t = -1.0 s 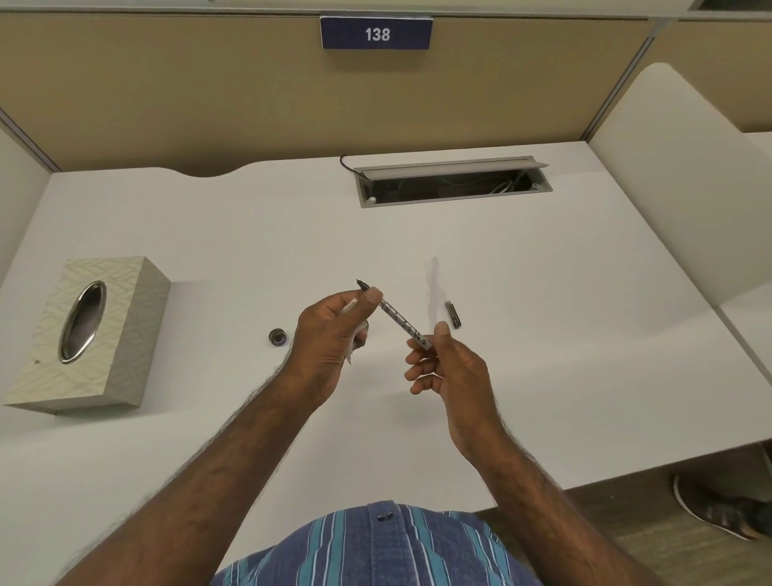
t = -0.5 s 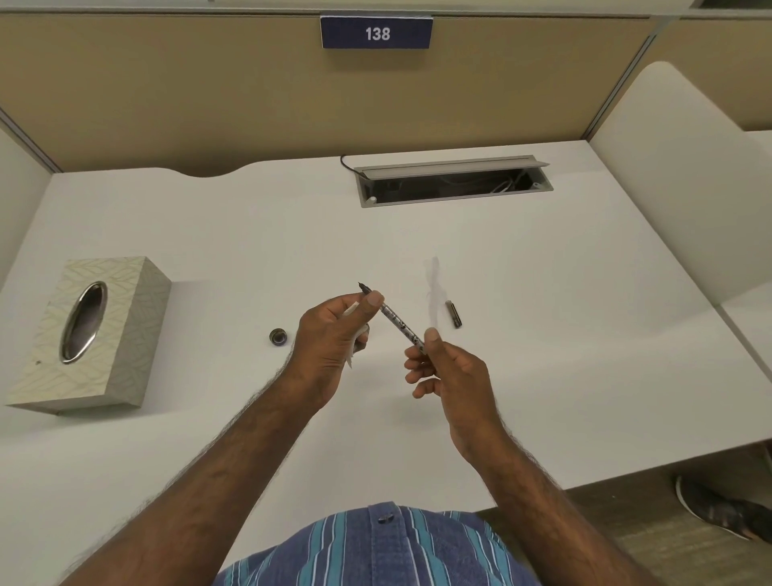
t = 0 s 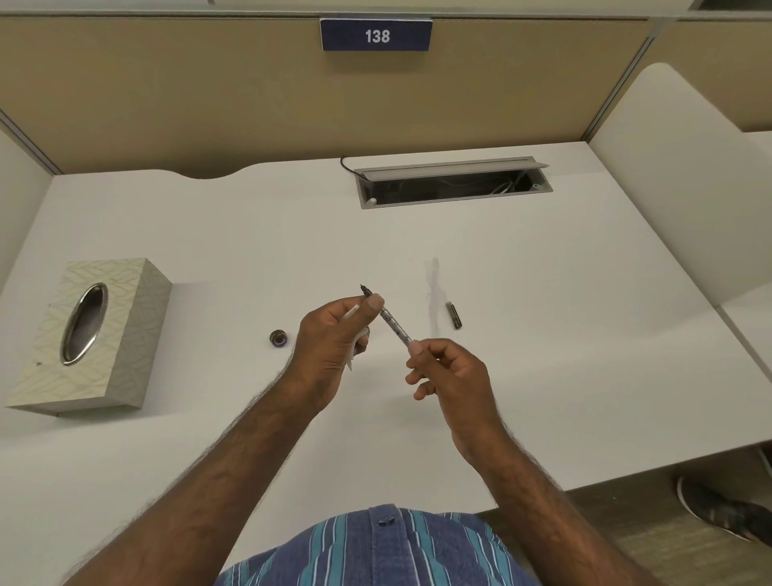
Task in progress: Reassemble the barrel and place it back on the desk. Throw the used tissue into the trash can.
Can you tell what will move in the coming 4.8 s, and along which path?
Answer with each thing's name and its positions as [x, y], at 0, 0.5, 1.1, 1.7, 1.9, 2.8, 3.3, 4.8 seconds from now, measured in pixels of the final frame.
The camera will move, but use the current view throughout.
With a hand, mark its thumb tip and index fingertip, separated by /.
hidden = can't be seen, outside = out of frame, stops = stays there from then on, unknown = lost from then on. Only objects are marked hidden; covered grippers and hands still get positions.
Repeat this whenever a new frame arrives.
black and silver pen: [396, 327] [398, 328] [400, 330] [413, 336] [425, 331] stops
white tissue: [352, 340] [354, 340] [358, 339] [368, 343] [366, 353] [351, 373] [356, 360] [221, 495]
left hand: [378, 301]/[378, 316] [383, 302]/[383, 314] [391, 302]/[389, 314] [398, 309]/[398, 315] [385, 314]/[389, 322] [364, 333]/[371, 340] [366, 336]/[373, 336] [202, 490]/[198, 500]
right hand: [417, 342]/[409, 354] [419, 345]/[406, 357] [418, 339]/[414, 345] [413, 339]/[418, 335] [422, 332]/[425, 330] [418, 328]/[421, 338] [418, 325]/[431, 321] [216, 483]/[227, 482]

